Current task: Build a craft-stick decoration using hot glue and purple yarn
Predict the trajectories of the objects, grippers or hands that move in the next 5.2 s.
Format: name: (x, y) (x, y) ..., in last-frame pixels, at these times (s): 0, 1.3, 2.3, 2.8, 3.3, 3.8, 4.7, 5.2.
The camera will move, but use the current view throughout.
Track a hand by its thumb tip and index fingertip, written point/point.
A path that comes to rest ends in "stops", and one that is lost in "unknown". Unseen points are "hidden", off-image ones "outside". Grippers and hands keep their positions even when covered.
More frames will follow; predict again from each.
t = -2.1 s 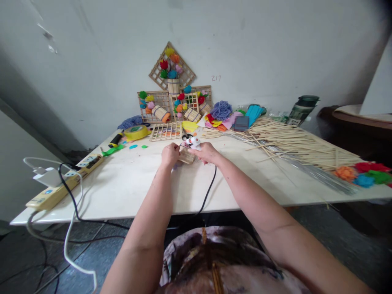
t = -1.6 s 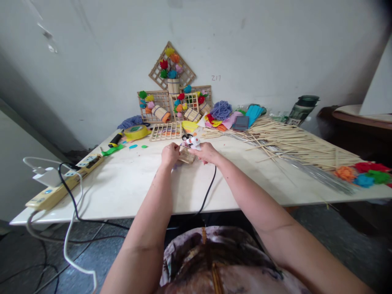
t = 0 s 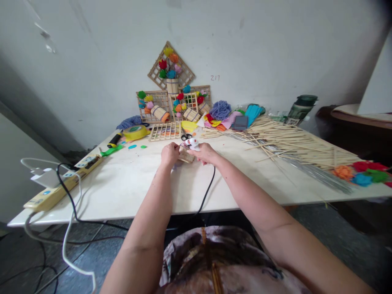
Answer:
white hot glue gun: (192, 144) (193, 145) (195, 142) (196, 140) (196, 136) (191, 139) (193, 139) (200, 139)
right hand: (187, 152)/(191, 155) (187, 153)/(191, 157) (189, 150)/(195, 155) (190, 149)/(191, 150) (191, 142)/(195, 142) (187, 146)/(189, 142) (189, 145)/(192, 142) (201, 145)/(204, 143)

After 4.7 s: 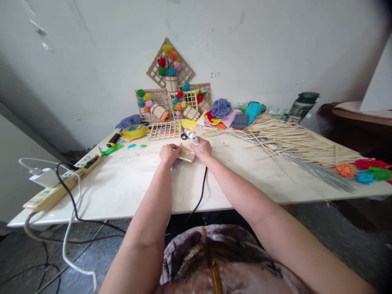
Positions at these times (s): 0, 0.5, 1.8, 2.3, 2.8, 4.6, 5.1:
right hand: (189, 144)/(192, 141) (201, 144)/(204, 142) (191, 145)/(196, 148) stops

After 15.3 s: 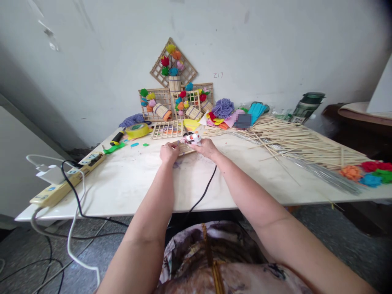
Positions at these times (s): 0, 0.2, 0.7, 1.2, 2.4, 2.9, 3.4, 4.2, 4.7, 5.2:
white hot glue gun: (194, 139) (194, 139) (194, 139) (194, 139) (204, 129) (202, 133) (196, 146) (197, 151) (197, 154) hidden
curved craft-stick half barrel: (185, 149) (185, 149) (185, 149) (185, 148) (186, 146) (174, 138) (174, 134) (184, 139) (193, 145) (195, 147)
left hand: (177, 148)/(176, 147) (177, 148)/(176, 147) (177, 148)/(176, 147) (177, 148)/(176, 147) (177, 145)/(178, 146) (164, 141)/(167, 141) (164, 139)/(166, 140) (173, 139)/(173, 141) (182, 141)/(182, 143) (185, 142)/(184, 143)
right hand: (190, 146)/(193, 147) (190, 146)/(192, 147) (189, 146)/(192, 146) (190, 146)/(192, 146) (199, 136)/(200, 138) (202, 140)/(202, 138) (197, 151)/(199, 147) (197, 143)/(199, 143) (201, 127)/(195, 135) unknown

